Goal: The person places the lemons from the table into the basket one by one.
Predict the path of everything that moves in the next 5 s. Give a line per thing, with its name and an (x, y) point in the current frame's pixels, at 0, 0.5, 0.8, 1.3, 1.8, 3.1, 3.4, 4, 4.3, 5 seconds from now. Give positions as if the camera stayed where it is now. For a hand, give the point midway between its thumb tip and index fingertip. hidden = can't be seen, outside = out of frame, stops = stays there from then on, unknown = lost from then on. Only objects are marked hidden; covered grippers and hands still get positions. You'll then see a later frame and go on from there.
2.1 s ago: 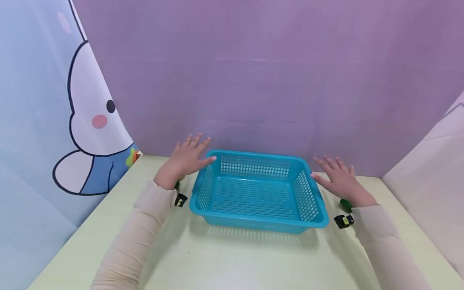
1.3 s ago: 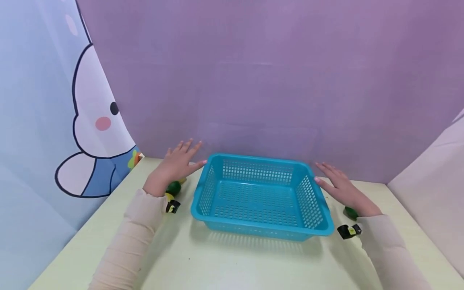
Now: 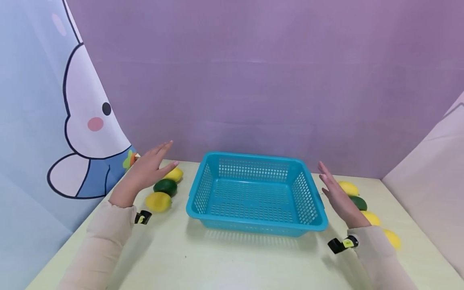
left hand: (173, 153) (169, 162) (167, 166) (167, 171) (166, 176) (163, 195) (163, 199) (161, 204) stops

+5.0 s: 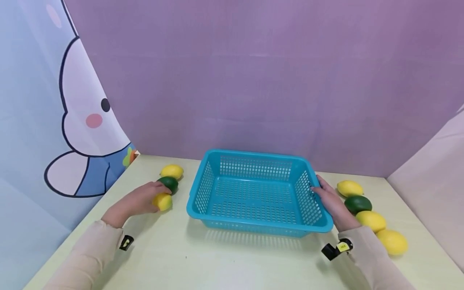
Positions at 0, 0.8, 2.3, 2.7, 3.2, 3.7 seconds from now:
yellow lemon: (162, 201) (161, 202) (166, 187) (171, 178) (181, 169) (187, 162)
left hand: (163, 204) (162, 205) (166, 189) (172, 181) (183, 171) (189, 164)

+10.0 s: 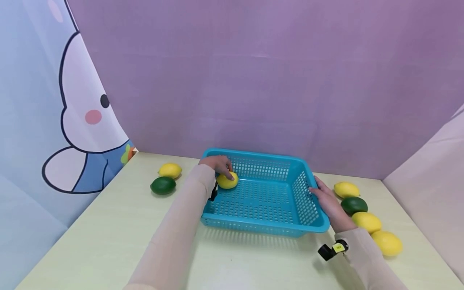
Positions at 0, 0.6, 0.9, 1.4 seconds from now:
left hand: (231, 176) (231, 171) (233, 168) (229, 157)

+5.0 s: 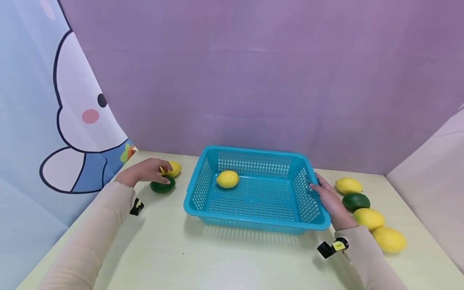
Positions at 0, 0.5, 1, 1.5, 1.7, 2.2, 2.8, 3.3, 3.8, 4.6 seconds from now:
green lemon: (162, 184) (162, 184) (163, 184) (164, 183) (165, 183) (164, 184) (163, 180) (166, 177) (172, 170) (182, 162)
left hand: (169, 177) (168, 180) (169, 182) (167, 183) (167, 183) (166, 185) (165, 182) (168, 177) (173, 171) (185, 164)

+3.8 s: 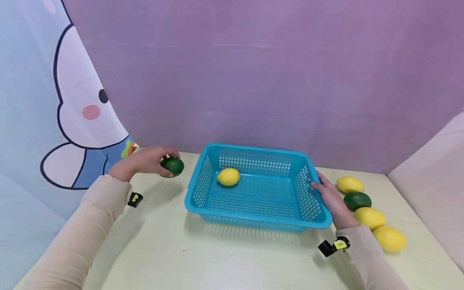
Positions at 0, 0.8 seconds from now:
green lemon: (173, 167) (184, 159)
left hand: (174, 168) (186, 161)

